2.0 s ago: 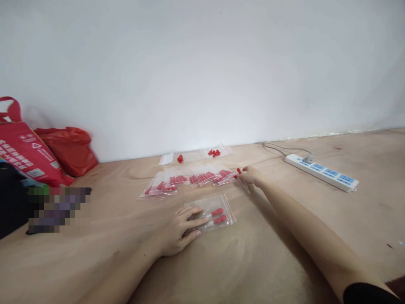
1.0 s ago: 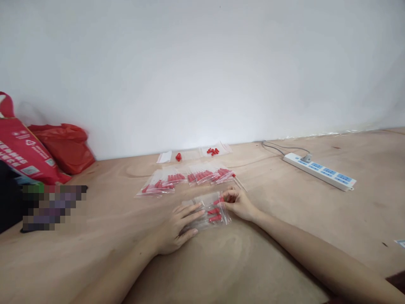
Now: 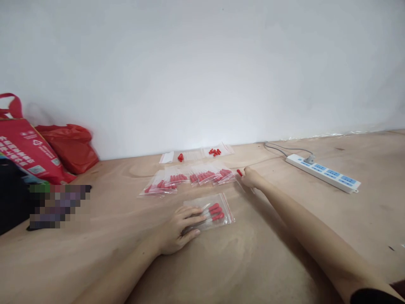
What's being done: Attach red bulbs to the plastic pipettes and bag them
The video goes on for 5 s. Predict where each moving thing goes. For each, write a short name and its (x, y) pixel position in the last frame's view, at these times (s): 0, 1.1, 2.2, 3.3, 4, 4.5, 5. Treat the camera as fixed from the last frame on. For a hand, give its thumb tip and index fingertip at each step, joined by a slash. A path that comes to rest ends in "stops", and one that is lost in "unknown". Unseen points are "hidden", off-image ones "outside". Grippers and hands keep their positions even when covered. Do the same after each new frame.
plastic pipette with red bulb: hidden (237, 181) (246, 187) (239, 188) (226, 196) (215, 203) (211, 204)

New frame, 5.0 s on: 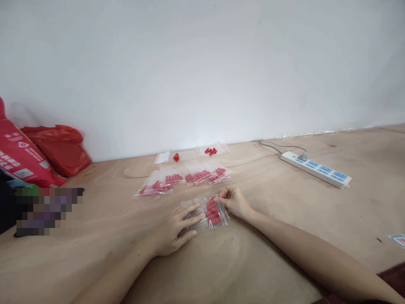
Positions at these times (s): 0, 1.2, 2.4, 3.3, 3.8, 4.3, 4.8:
clear zip bag of red-bulb pipettes: (206, 212) (204, 206) (199, 201) stops
left hand: (194, 232)/(205, 217) (196, 227)/(198, 209) (189, 217)/(193, 217) (188, 212)/(188, 217) (199, 212)/(203, 213) (199, 215)/(203, 216) (189, 215)/(194, 216)
right hand: (213, 200)/(220, 198) (220, 212)/(221, 207) (217, 208)/(216, 208) (215, 207)/(217, 209) (206, 212)/(210, 214) (205, 214)/(208, 216) (212, 211)/(212, 213)

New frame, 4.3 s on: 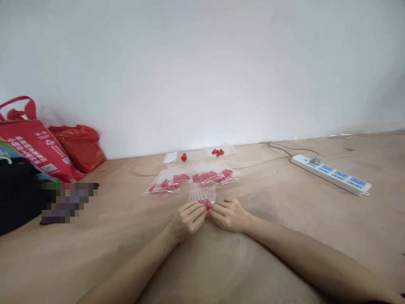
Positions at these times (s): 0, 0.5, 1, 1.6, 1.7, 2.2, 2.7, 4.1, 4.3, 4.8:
clear zip bag of red-bulb pipettes: (202, 198) (204, 200) (207, 199) (229, 207) (242, 203) (240, 177) (243, 178) stops
clear zip bag of red-bulb pipettes: (208, 177) (208, 177) (208, 177) (208, 177) (208, 176) (204, 185) (199, 197) (199, 196) (198, 197) (198, 199)
left hand: (206, 214)/(210, 216) (196, 214)/(201, 215) (196, 212)/(194, 218) (201, 191)/(203, 178) (203, 186)/(206, 173) (195, 194)/(203, 188) (192, 207)/(200, 200) (201, 214)/(206, 213) (201, 214)/(205, 215) (198, 214)/(202, 213)
right hand: (211, 213)/(214, 216) (219, 211)/(218, 213) (221, 212)/(223, 209) (243, 215)/(235, 213) (256, 210)/(247, 209) (249, 183)/(243, 180) (213, 206)/(211, 205) (206, 211)/(209, 214) (207, 212)/(209, 215) (210, 209)/(209, 211)

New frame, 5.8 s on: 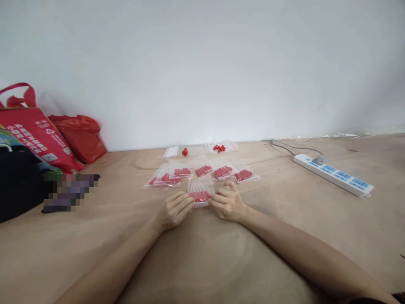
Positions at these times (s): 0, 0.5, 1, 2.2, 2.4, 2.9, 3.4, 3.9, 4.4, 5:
clear zip bag of red-bulb pipettes: (201, 193) (203, 193) (225, 171) (242, 171) stops
clear zip bag of red-bulb pipettes: (203, 169) (203, 169) (203, 169) (202, 196) stops
left hand: (193, 206)/(197, 206) (193, 205)/(192, 209) (190, 191)/(191, 185) (190, 205)/(193, 204) (192, 205)/(194, 208) (194, 206)/(194, 209) (200, 204)/(201, 204) (205, 203)/(207, 205) (196, 202)/(200, 203) (195, 204)/(187, 212)
right hand: (213, 201)/(210, 203) (214, 201)/(218, 203) (234, 172)/(232, 174) (210, 219)/(211, 202) (211, 212)/(211, 205) (218, 198)/(218, 203) (215, 200)/(217, 203) (212, 202)/(212, 204) (216, 199)/(216, 201) (219, 200)/(219, 201)

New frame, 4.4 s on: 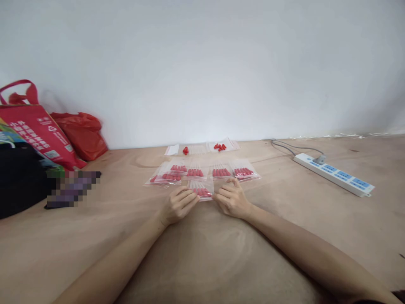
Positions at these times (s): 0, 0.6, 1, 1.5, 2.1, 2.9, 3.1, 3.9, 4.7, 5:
clear zip bag of red-bulb pipettes: (201, 189) (202, 191) (210, 193) (235, 167) (233, 172) stops
clear zip bag of red-bulb pipettes: (221, 171) (221, 171) (221, 171) (220, 172) (204, 194) (204, 192) (204, 191) (201, 190) (203, 190) (206, 196)
left hand: (196, 200)/(201, 201) (196, 201)/(188, 210) (197, 202)/(199, 197) (220, 184)/(220, 172) (200, 205)/(203, 200) (195, 202)/(199, 204) (194, 202)/(194, 207) (206, 203)/(206, 206) (196, 200)/(191, 206) (202, 211)/(198, 208)
right hand: (217, 197)/(216, 200) (219, 199)/(220, 199) (221, 197)/(212, 194) (247, 167)/(238, 164) (229, 188)/(227, 178) (218, 196)/(220, 199) (219, 198)/(220, 203) (213, 201)/(212, 204) (218, 196)/(218, 198) (218, 204)/(213, 201)

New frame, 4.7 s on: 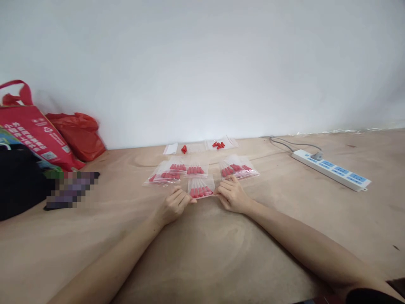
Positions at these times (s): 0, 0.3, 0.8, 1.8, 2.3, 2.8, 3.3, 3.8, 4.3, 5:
clear zip bag of red-bulb pipettes: (201, 188) (205, 194) (227, 157) (222, 169) stops
clear zip bag of red-bulb pipettes: (196, 170) (196, 170) (197, 170) (199, 190) stops
left hand: (195, 198)/(190, 205) (200, 209)/(197, 206) (200, 179)/(199, 170) (197, 212)/(202, 196) (203, 207)/(204, 196) (202, 200)/(203, 202) (205, 200)/(203, 202) (203, 199)/(204, 199) (204, 200)/(203, 202) (195, 199)/(200, 198)
right hand: (216, 194)/(216, 196) (216, 201)/(211, 198) (240, 163)/(234, 162) (215, 200)/(212, 199) (214, 195)/(213, 197) (215, 194)/(214, 197) (211, 196)/(213, 199) (211, 194)/(209, 195) (210, 197)/(212, 200) (211, 194)/(208, 196)

